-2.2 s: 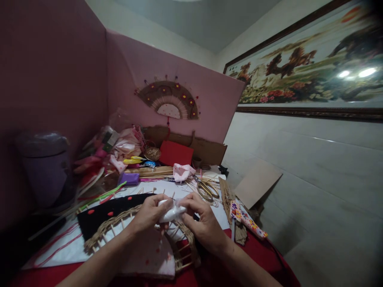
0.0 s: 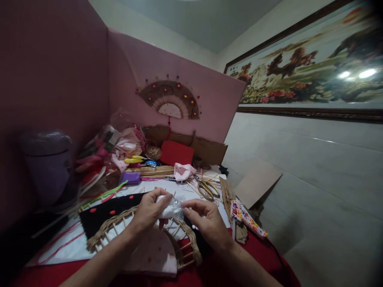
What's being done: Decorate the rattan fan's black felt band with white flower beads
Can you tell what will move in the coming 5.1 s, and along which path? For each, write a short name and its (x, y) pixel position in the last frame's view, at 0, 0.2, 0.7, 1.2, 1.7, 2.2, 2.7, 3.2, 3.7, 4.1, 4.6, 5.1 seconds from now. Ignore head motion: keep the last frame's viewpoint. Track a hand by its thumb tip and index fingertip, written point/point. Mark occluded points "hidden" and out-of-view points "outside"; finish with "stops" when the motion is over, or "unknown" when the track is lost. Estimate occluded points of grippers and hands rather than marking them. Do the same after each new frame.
small clear plastic bag of white beads: (172, 209) (172, 211) (170, 212) (172, 213) (170, 215) (168, 214) (172, 210) (172, 213) (171, 214) (172, 210) (170, 207) (169, 201)
small bunch of white beads: hidden hidden hidden hidden hidden hidden (190, 203) (190, 204) (191, 205) (191, 205) (196, 209) hidden
right hand: (183, 209)/(178, 209) (179, 214)/(172, 210) (177, 218)/(176, 218) (179, 216)/(177, 212) (172, 223)/(170, 217) (167, 220)/(168, 220) (190, 205)/(189, 207) (182, 213)/(176, 211) (178, 218)/(175, 220) (196, 207)/(190, 202) (199, 195)/(189, 204) (176, 210)/(179, 216)

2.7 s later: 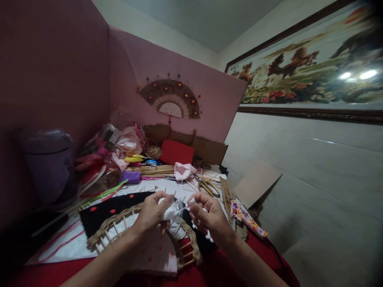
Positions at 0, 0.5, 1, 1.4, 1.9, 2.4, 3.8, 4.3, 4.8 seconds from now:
small clear plastic bag of white beads: (173, 210) (174, 213) (173, 213) (173, 209) (171, 206) (171, 201) (173, 213) (174, 218) (175, 220)
small bunch of white beads: (191, 203) (192, 203) (192, 204) (193, 205) (198, 209) hidden hidden hidden hidden
left hand: (177, 193)/(171, 202) (178, 196)/(172, 205) (178, 196)/(173, 205) (177, 193)/(170, 200) (174, 190)/(168, 198) (173, 190)/(170, 194) (177, 197)/(176, 200) (180, 201)/(178, 201) (176, 198)/(176, 203)
right hand: (191, 204)/(190, 206) (183, 213)/(177, 210) (179, 217)/(176, 219) (197, 207)/(191, 201) (201, 195)/(191, 203) (177, 209)/(181, 216) (184, 202)/(186, 206) (185, 200)/(185, 206) (186, 203)/(187, 208)

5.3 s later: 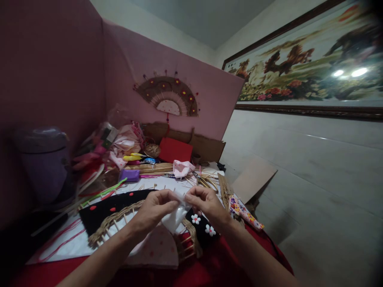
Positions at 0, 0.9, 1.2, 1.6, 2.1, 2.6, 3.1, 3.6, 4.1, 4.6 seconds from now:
small clear plastic bag of white beads: (175, 214) (172, 221) (174, 222) (174, 220) (172, 220) (171, 220) (171, 221) (171, 214) (181, 214) (180, 216)
left hand: (182, 204)/(181, 205) (181, 209)/(182, 210) (186, 211)/(183, 212) (184, 209)/(182, 210) (184, 206)/(182, 210) (183, 202)/(181, 208) (183, 202)/(181, 208) (179, 198)/(177, 200) stops
right hand: (186, 195)/(189, 202) (184, 209)/(186, 214) (185, 206)/(188, 212) (187, 200)/(189, 213) (182, 211)/(187, 215) (183, 210)/(185, 214) (183, 209)/(185, 215) (182, 206)/(184, 214) (188, 195)/(190, 203) (178, 203)/(181, 205)

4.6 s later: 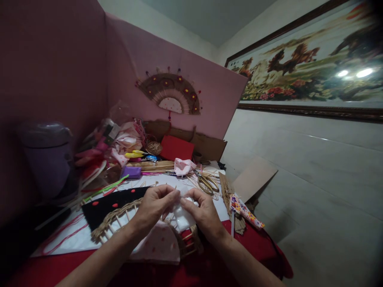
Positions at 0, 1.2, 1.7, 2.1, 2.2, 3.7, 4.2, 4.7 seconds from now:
right hand: (180, 200)/(183, 202) (184, 198)/(184, 201) (184, 198)/(184, 200) (186, 195)/(186, 200) (186, 194)/(186, 200) (186, 194)/(186, 199) (186, 192)/(187, 198) (186, 191)/(188, 197)

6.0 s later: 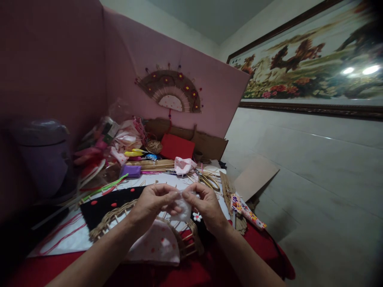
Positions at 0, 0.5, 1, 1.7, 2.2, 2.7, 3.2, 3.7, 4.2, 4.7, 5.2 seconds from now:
small clear plastic bag of white beads: (181, 207) (182, 207) (180, 207) (178, 208) (180, 207) (179, 206) (176, 195) (176, 196) (178, 200) (181, 207) (181, 208)
left hand: (180, 193)/(180, 196) (180, 192)/(181, 198) (180, 193)/(179, 198) (179, 194)/(177, 194) (180, 192)/(178, 197) (179, 193)/(177, 194) (171, 184)/(172, 184) (173, 187)/(172, 185) (176, 189)/(176, 188) (179, 193)/(177, 181) (178, 191)/(178, 190)
right hand: (184, 193)/(186, 197) (186, 193)/(185, 197) (183, 194)/(185, 199) (182, 194)/(182, 194) (184, 192)/(185, 196) (183, 191)/(184, 195) (200, 165)/(196, 168) (197, 175)/(191, 179) (195, 181)/(189, 179) (184, 195)/(188, 200) (185, 196)/(187, 201)

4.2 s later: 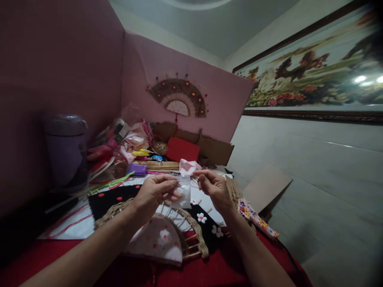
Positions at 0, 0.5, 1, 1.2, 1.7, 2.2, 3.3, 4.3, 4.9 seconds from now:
small clear plastic bag of white beads: (182, 193) (184, 201) (185, 202) (185, 202) (186, 203) (187, 205) stops
left hand: (180, 182)/(180, 182) (183, 186)/(182, 176) (182, 183)/(183, 184) (183, 185)/(183, 193) (182, 188)/(184, 193) (184, 190)/(183, 195) (186, 193)/(186, 193) (184, 202)/(181, 189) (184, 195)/(182, 193)
right hand: (199, 175)/(194, 175) (188, 188)/(192, 195) (189, 189)/(191, 196) (190, 189)/(192, 196) (190, 190)/(191, 197) (188, 192)/(191, 199) stops

